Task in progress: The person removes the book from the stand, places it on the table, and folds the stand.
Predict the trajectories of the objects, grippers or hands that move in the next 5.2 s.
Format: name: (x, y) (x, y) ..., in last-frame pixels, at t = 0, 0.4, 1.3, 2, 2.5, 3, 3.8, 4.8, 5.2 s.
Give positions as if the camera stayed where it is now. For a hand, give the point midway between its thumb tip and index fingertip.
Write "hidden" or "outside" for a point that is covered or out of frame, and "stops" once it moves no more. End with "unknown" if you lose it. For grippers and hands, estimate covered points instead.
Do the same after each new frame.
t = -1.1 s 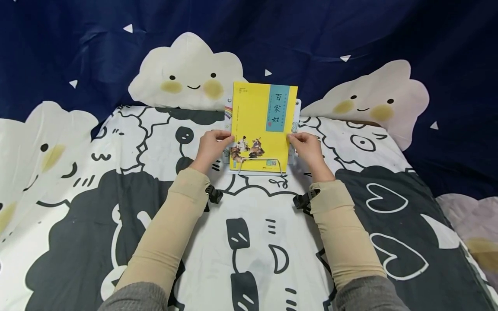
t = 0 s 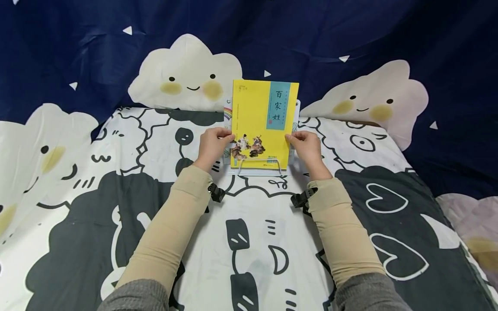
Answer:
yellow book: (264, 125) (264, 118) (269, 96) (266, 96) (262, 103) (254, 112) (245, 126) (222, 133) (215, 133)
left hand: (240, 134) (239, 128) (240, 109) (236, 107) (232, 112) (224, 119) (215, 127) (195, 131) (187, 131)
right hand: (294, 136) (295, 129) (301, 113) (302, 112) (299, 118) (294, 123) (286, 129) (263, 135) (255, 135)

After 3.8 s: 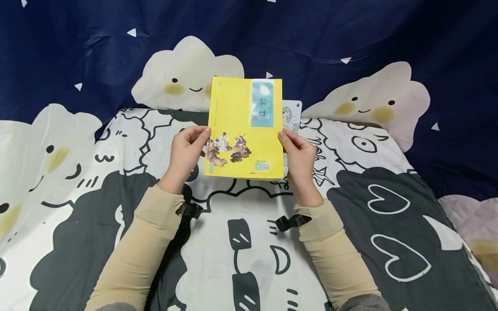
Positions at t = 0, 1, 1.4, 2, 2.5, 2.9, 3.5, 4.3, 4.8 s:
yellow book: (246, 128) (224, 134) (217, 134) (197, 133) (188, 135) (183, 139) (184, 146) (185, 151) (186, 156)
left hand: (217, 128) (197, 133) (190, 132) (170, 132) (162, 134) (159, 137) (161, 144) (163, 149) (165, 153)
right hand: (287, 130) (264, 137) (256, 136) (236, 140) (226, 143) (222, 147) (219, 153) (219, 159) (219, 162)

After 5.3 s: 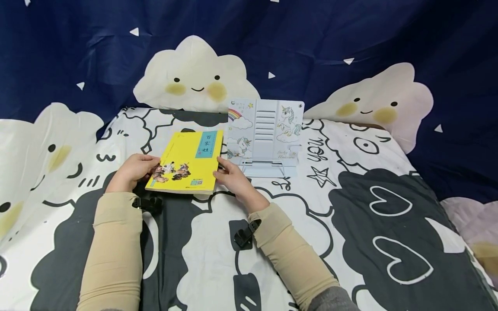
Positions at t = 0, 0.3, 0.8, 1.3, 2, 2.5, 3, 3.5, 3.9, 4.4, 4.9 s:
pale blue unicorn book stand: (265, 136) (265, 136) (265, 136) (265, 136) (265, 136) (264, 136) (265, 136) (269, 138) (274, 139) stops
left hand: (167, 160) (167, 161) (163, 158) (188, 142) (222, 128) (235, 137) (239, 139) unknown
right hand: (221, 164) (220, 167) (225, 164) (261, 144) (312, 144) (306, 149) (308, 149) (312, 150) (310, 152) stops

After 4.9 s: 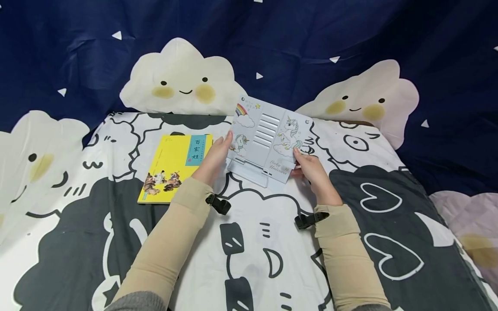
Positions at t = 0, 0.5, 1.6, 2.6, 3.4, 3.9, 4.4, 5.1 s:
pale blue unicorn book stand: (266, 141) (266, 141) (268, 140) (272, 143) (270, 145) (269, 146) (269, 145) (255, 146)
right hand: (297, 154) (299, 152) (298, 155) (286, 163) (276, 169) (273, 166) (283, 156) (260, 156)

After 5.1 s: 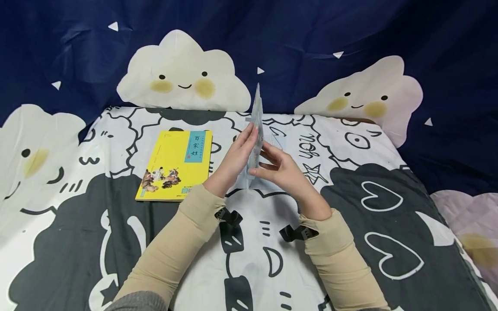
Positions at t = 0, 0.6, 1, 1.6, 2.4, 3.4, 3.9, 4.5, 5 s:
pale blue unicorn book stand: (256, 143) (252, 148) (254, 150) (254, 151) (260, 142) (278, 151) (278, 158) stops
left hand: (260, 126) (249, 118) (251, 120) (251, 121) (264, 132) (286, 157) (256, 137) (244, 140) (250, 154)
right hand: (261, 154) (257, 154) (281, 153) (277, 173) (283, 135) (316, 149) (315, 165) (312, 171) (313, 171)

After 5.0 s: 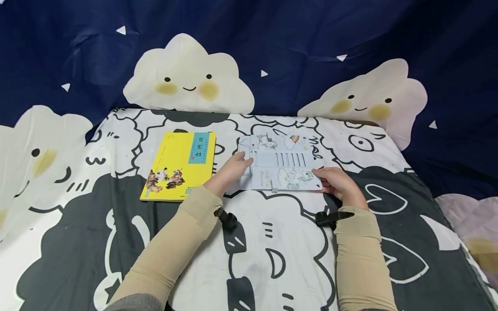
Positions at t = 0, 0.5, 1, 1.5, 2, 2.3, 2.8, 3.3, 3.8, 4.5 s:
left hand: (253, 155) (259, 170) (265, 177) (268, 180) (275, 178) (276, 177) (276, 176) (279, 157) (282, 136) (281, 138)

